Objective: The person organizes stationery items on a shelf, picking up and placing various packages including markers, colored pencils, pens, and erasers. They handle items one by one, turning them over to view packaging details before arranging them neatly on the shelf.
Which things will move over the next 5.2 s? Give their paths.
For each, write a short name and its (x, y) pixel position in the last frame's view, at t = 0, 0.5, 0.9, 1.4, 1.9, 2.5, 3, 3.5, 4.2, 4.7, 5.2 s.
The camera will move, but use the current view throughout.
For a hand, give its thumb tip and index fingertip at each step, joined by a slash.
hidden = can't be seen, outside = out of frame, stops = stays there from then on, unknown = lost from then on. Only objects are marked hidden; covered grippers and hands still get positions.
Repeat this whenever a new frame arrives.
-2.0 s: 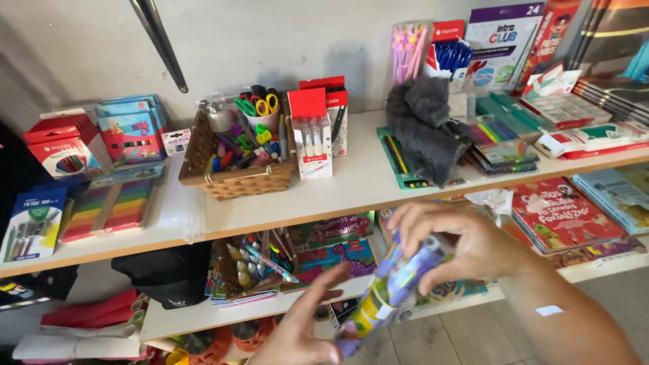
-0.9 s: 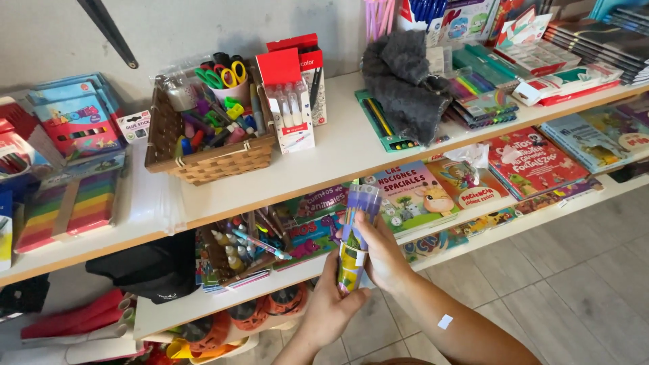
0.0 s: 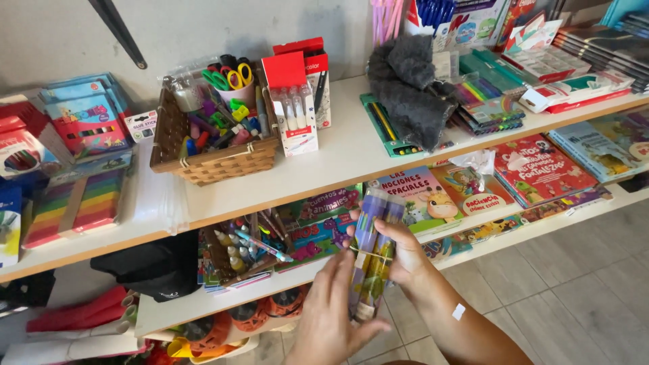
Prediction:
bundle of purple pencil tubes: (372, 253) (381, 230) (376, 137) (371, 122) (368, 122) (376, 119) (361, 114) (364, 122) (377, 129) stops
dark gray furry cloth: (410, 91) (410, 91) (410, 91) (398, 88) (570, 36) (416, 188) (469, 193) stops
green pack of pencils: (384, 126) (384, 126) (384, 126) (384, 126) (384, 126) (384, 126) (384, 126) (391, 131) (411, 73) (390, 130) (373, 193)
left hand: (388, 323)/(357, 262) (389, 303)/(400, 291) (391, 170)/(395, 164) (416, 171)/(397, 139) (401, 162)/(388, 134) (394, 163)/(386, 139) (388, 167)/(387, 141) (393, 166)/(387, 141) (404, 166)/(384, 136) (400, 154)/(386, 143) (368, 203)/(398, 164)
right hand: (375, 226)/(355, 213) (413, 189)/(362, 197) (458, 138)/(459, 131) (401, 101)/(401, 79) (559, 78)/(584, 48) (436, 195)/(423, 186) (399, 183)/(405, 157) (413, 166)/(403, 149) (472, 92)/(474, 93) (470, 145)/(465, 144) (424, 243)/(430, 234)

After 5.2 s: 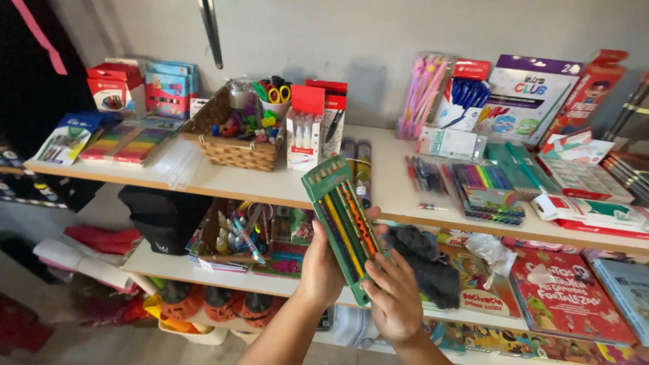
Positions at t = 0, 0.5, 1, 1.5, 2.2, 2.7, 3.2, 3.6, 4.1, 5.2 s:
green pack of pencils: (347, 227) (340, 231) (366, 247) (363, 253) (358, 253) (360, 249) (335, 254) (333, 254) (338, 254) (384, 246)
left hand: (317, 222)/(366, 205) (305, 217)/(364, 212) (336, 234)/(365, 238) (340, 227)/(341, 211) (328, 214)/(330, 203) (331, 228)/(327, 203) (296, 226)/(348, 216) (295, 222)/(347, 214) (299, 223)/(350, 215) (375, 258)/(378, 239)
right hand: (366, 289)/(366, 278) (392, 289)/(390, 268) (364, 293)/(365, 271) (367, 304)/(368, 283) (373, 324)/(377, 278) (374, 312)/(380, 277) (348, 312)/(348, 305) (352, 319)/(356, 313) (356, 319)/(359, 313) (388, 308)/(392, 289)

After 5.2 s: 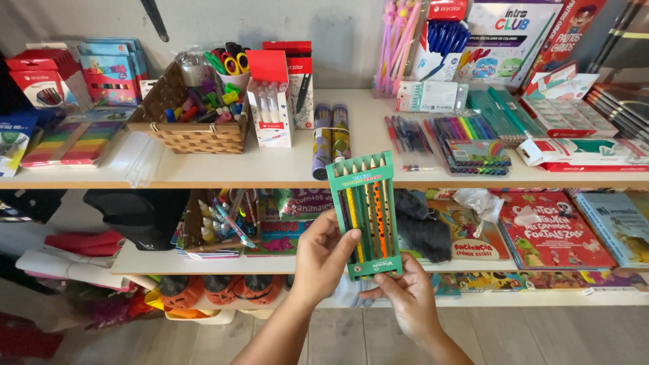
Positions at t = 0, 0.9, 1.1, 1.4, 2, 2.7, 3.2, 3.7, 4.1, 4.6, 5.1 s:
green pack of pencils: (366, 216) (370, 221) (372, 221) (376, 219) (384, 178) (370, 144) stops
small clear pack of red and dark pens: (409, 139) (409, 139) (409, 139) (409, 139) (409, 139) (409, 139) (409, 139) (409, 139) (409, 139) (413, 147) (372, 133)
left hand: (357, 230)/(359, 210) (361, 231)/(366, 215) (367, 236)/(364, 213) (374, 240)/(367, 212) (371, 229)/(372, 212) (371, 188)/(373, 189) (381, 182)/(381, 184) (366, 172)/(367, 167) (362, 173)/(352, 143) (365, 174)/(353, 150) (361, 171)/(349, 148)
right hand: (378, 275)/(381, 255) (371, 289)/(379, 261) (371, 289)/(380, 262) (375, 288)/(384, 258) (388, 228)/(394, 210) (391, 206)/(390, 211) (407, 195)/(420, 178) (396, 191)/(411, 155) (399, 186)/(412, 163) (416, 176)/(417, 170) (376, 144)/(376, 148)

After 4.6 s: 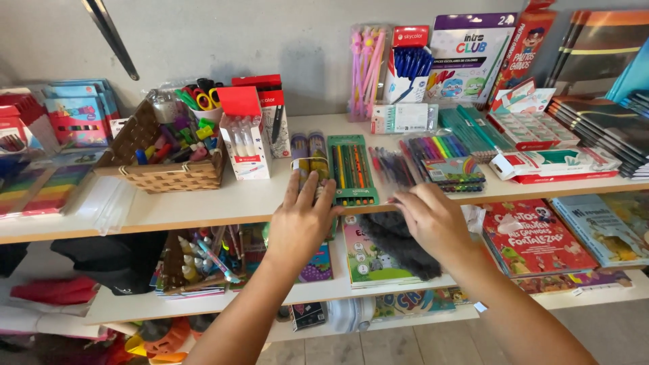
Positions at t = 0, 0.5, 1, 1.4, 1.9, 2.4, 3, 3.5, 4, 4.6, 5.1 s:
small clear pack of red and dark pens: (392, 170) (350, 161) (346, 161) (341, 161) (349, 163) stops
rainbow marker packs: (445, 160) (445, 160) (445, 160) (445, 160) (445, 160) (446, 171) (454, 233) (449, 257) (437, 261) (439, 264) (450, 266)
clear pack of colored ballpoint pens: hidden hidden hidden hidden hidden (448, 188) (448, 226) (444, 253) (433, 258) (420, 256) (342, 234)
left hand: (345, 204)/(331, 181) (341, 201)/(328, 180) (341, 201)/(328, 180) (340, 201)/(327, 181) (398, 227)/(386, 198) (441, 204)/(448, 174) (430, 261)/(425, 244) (433, 279)/(404, 258) (417, 281)/(390, 260) (409, 280)/(382, 268) (346, 280)/(326, 273)
right hand: (397, 200)/(398, 194) (354, 174)/(355, 177) (334, 190)/(345, 159) (333, 190)/(341, 158) (468, 177)/(477, 160) (462, 206)/(476, 173) (471, 252)/(442, 229) (455, 267)/(443, 241) (445, 273)/(434, 244) (445, 278)/(440, 248) (464, 277)/(455, 255)

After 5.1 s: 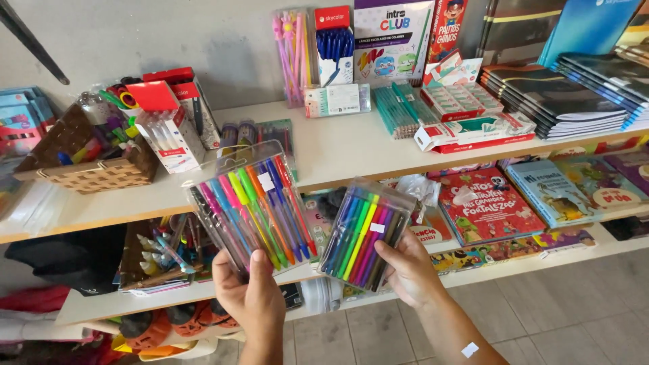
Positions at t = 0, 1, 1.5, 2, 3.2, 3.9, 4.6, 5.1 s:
rainbow marker packs: (366, 235) (375, 232) (379, 240) (375, 238) (370, 225) (373, 228) (353, 237) (335, 149)
clear pack of colored ballpoint pens: (253, 213) (275, 230) (319, 238) (324, 237) (359, 251) (326, 236) (355, 244) (336, 164)
left hand: (256, 256)/(240, 251) (275, 261)/(262, 257) (305, 261)/(293, 255) (306, 265)/(291, 257) (336, 302)/(341, 298) (311, 262)/(315, 257) (341, 266)/(331, 249) (349, 159)/(343, 156)
right hand: (377, 244)/(375, 225) (396, 232)/(378, 217) (392, 239)/(384, 239) (382, 240)/(373, 218) (392, 230)/(382, 215) (395, 233)/(384, 214) (408, 248)/(357, 224) (468, 244)/(411, 227)

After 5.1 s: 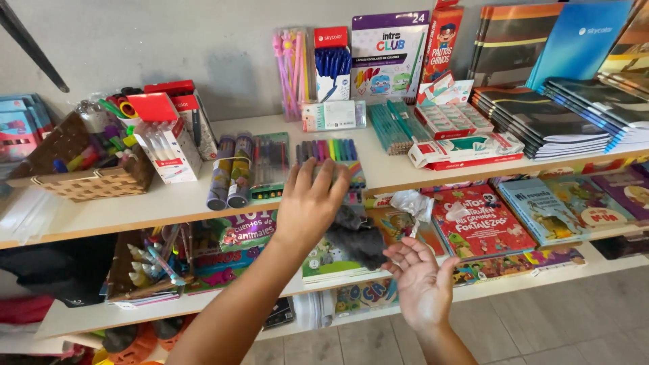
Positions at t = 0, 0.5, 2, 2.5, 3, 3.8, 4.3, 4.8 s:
dark gray furry cloth: (355, 237) (355, 237) (355, 237) (355, 237) (355, 237) (355, 237) (339, 236) (381, 261)
clear box of pink and yellow novelty pens: (292, 74) (292, 74) (292, 74) (308, 80) (332, 64) (331, 280) (294, 281) (299, 274)
left hand: (344, 173)/(339, 169) (346, 207)/(343, 161) unknown
right hand: (459, 259)/(404, 241) (465, 257)/(409, 240) (276, 66)/(309, 29) (289, 45)/(312, 30) (369, 6)/outside (334, 262)/(343, 225) (332, 235)/(341, 209) (382, 243)/(381, 233)

